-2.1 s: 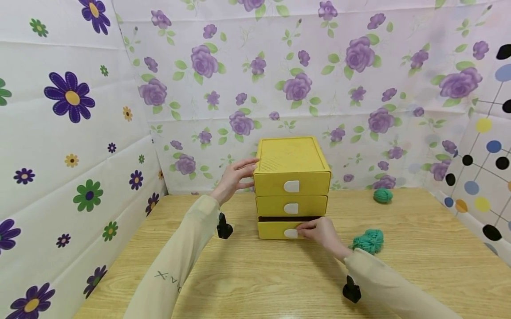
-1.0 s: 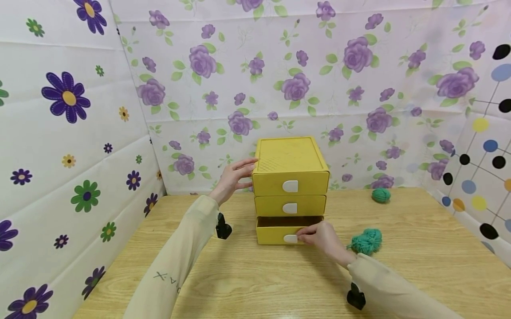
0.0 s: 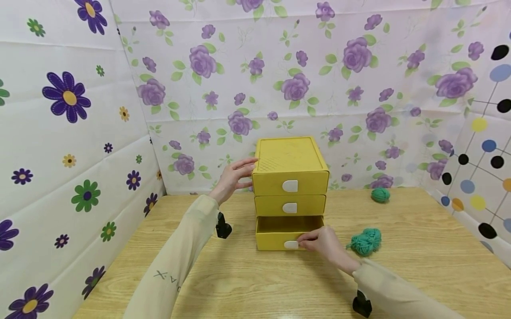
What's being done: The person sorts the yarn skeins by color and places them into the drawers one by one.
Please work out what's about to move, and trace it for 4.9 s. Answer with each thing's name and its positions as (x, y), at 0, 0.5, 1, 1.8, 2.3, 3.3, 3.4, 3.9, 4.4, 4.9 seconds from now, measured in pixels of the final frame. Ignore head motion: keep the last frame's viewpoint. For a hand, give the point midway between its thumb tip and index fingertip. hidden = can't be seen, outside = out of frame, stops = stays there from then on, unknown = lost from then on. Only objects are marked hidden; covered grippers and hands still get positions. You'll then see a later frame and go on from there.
right hand: (295, 241) (295, 242) (297, 242) (333, 218) (349, 215) (366, 225) (366, 226) (364, 230) (366, 232) (367, 227)

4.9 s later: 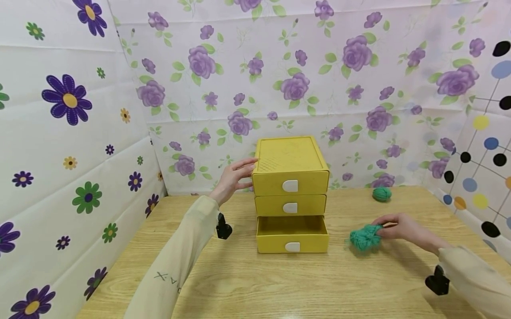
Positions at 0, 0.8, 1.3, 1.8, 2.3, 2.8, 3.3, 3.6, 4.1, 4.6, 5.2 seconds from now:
loose teal yarn skein: (366, 237) (342, 220) (322, 215) (296, 216) (281, 218) (278, 219) (275, 226) stops
right hand: (368, 227) (349, 211) (329, 209) (304, 210) (289, 214) (286, 215) (284, 218) (286, 218) (305, 214) (331, 205) (364, 194)

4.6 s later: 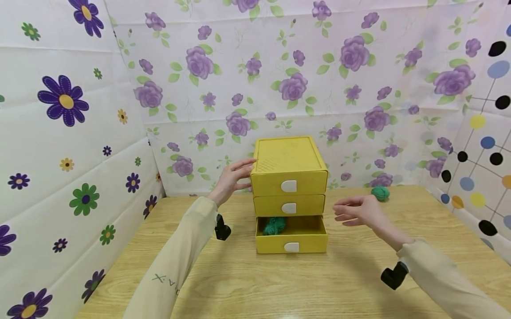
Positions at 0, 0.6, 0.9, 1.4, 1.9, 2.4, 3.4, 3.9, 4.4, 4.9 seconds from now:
small round teal yarn ball: (380, 193) (380, 193) (380, 193) (380, 193) (380, 193) (380, 192) (379, 193) (376, 196) (373, 200) (365, 199)
right hand: (330, 205) (363, 194) (369, 189) (369, 190) (371, 188) (374, 188) (371, 190) (369, 194) (368, 196) (359, 196)

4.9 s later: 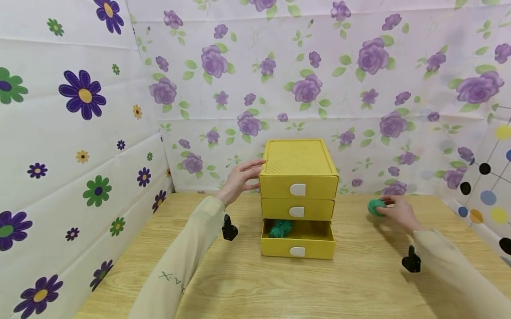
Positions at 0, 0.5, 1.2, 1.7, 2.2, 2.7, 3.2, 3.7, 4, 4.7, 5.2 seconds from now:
small round teal yarn ball: (377, 207) (367, 210) (360, 213) (340, 216) (322, 222) (316, 225) (315, 224) (310, 235) stops
right hand: (371, 203) (362, 205) (355, 208) (336, 211) (319, 217) (313, 220) (313, 219) (314, 217) (314, 218) (304, 238) (300, 244)

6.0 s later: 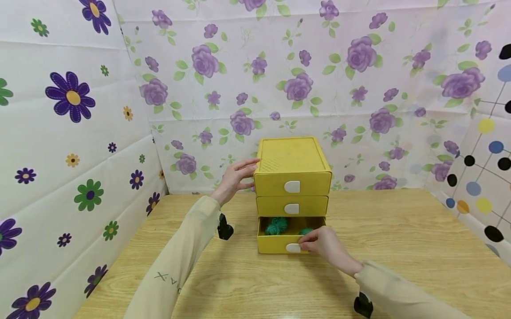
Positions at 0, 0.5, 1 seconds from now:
yellow bottom drawer with white tab: (293, 241) (291, 234) (290, 227)
right hand: (294, 243) (293, 234) (292, 226)

